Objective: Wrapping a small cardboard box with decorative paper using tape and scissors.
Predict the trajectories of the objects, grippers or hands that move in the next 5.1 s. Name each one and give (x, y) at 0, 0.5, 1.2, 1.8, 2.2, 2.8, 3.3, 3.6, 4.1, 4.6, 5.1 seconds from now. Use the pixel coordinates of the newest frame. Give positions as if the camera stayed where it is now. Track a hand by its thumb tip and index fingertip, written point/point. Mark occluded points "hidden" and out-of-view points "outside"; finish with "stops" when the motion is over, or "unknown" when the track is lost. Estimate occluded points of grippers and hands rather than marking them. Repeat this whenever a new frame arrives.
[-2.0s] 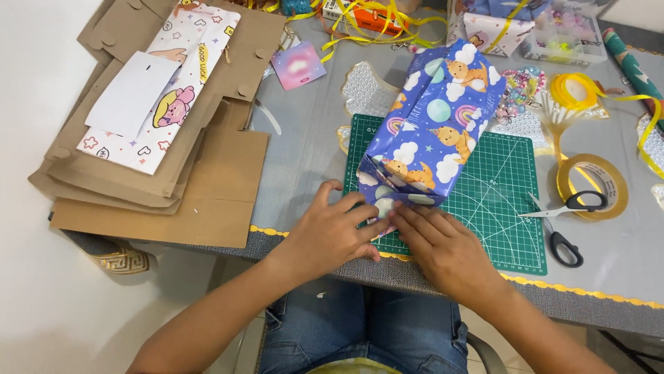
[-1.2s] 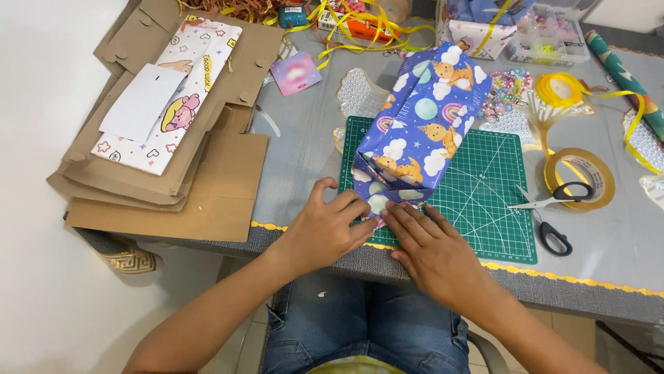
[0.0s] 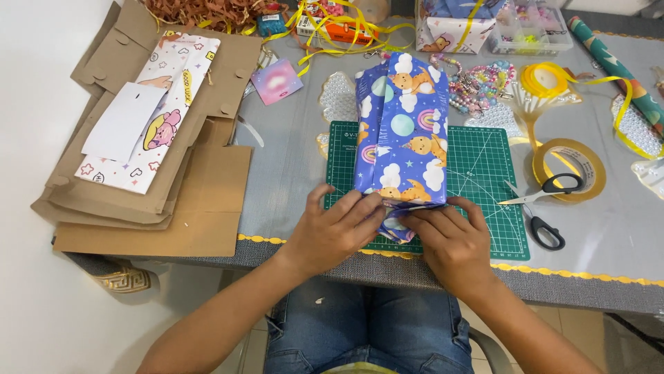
box wrapped in blue patterned paper: (402, 135) (399, 133) (401, 126) (389, 101) (389, 101) (390, 100) (390, 100) (391, 99) (391, 99) (389, 104) (388, 108)
left hand: (380, 223)/(383, 208) (386, 209)/(379, 204) (405, 191)/(402, 163) (393, 164)/(392, 157) (396, 164)/(391, 158) (397, 159)/(394, 156) (397, 157)/(395, 157) (389, 160)/(391, 159) (392, 166)/(394, 162) (384, 169)/(391, 158) (395, 173)/(405, 152)
right hand: (416, 218)/(404, 219) (413, 214)/(412, 210) (411, 192)/(423, 192) (398, 169)/(412, 165) (404, 161)/(403, 159) (405, 163)/(409, 158) (405, 163)/(405, 161) (400, 170)/(402, 164) (403, 165)/(403, 160) (541, 172)/(568, 162) (468, 188)/(470, 188)

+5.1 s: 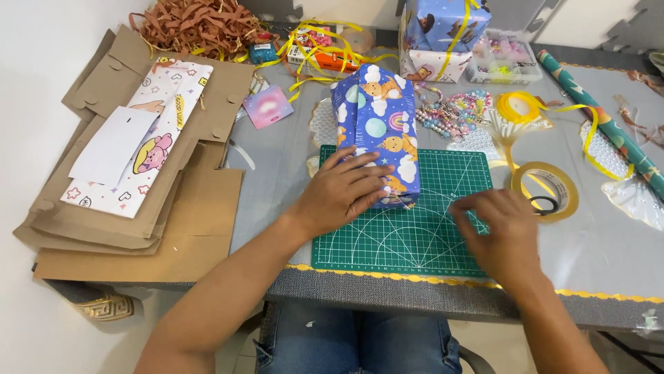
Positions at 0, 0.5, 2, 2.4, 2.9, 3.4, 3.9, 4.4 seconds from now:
left hand: (383, 195)/(393, 176) (387, 194)/(385, 186) (386, 195)/(382, 190) (386, 194)/(384, 189) (387, 193)/(384, 189) (388, 192)/(386, 187) (384, 193)/(386, 176) (365, 185)/(378, 186)
right hand: (453, 209)/(454, 209) (410, 214)/(415, 210) (420, 210)/(428, 203) (414, 216)/(419, 210) (411, 207)/(416, 207) (415, 207)/(420, 204) (389, 192)/(394, 167) (387, 194)/(392, 191)

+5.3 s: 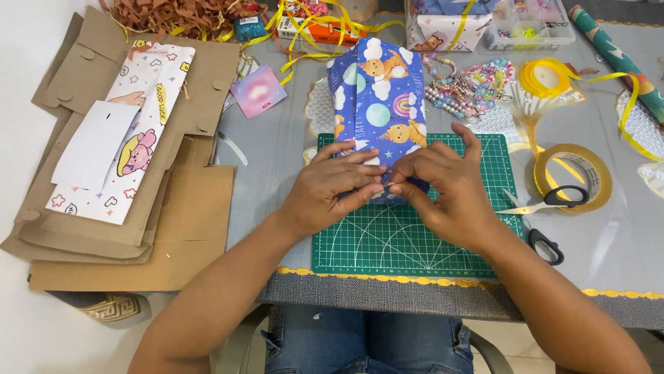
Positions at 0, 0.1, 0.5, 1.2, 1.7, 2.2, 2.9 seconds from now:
right hand: (388, 183)/(394, 187) (389, 183)/(393, 186) (390, 176)/(394, 177) (391, 180)/(393, 180) (399, 179)/(395, 175) (533, 236)/(554, 205) (555, 222)/(561, 203)

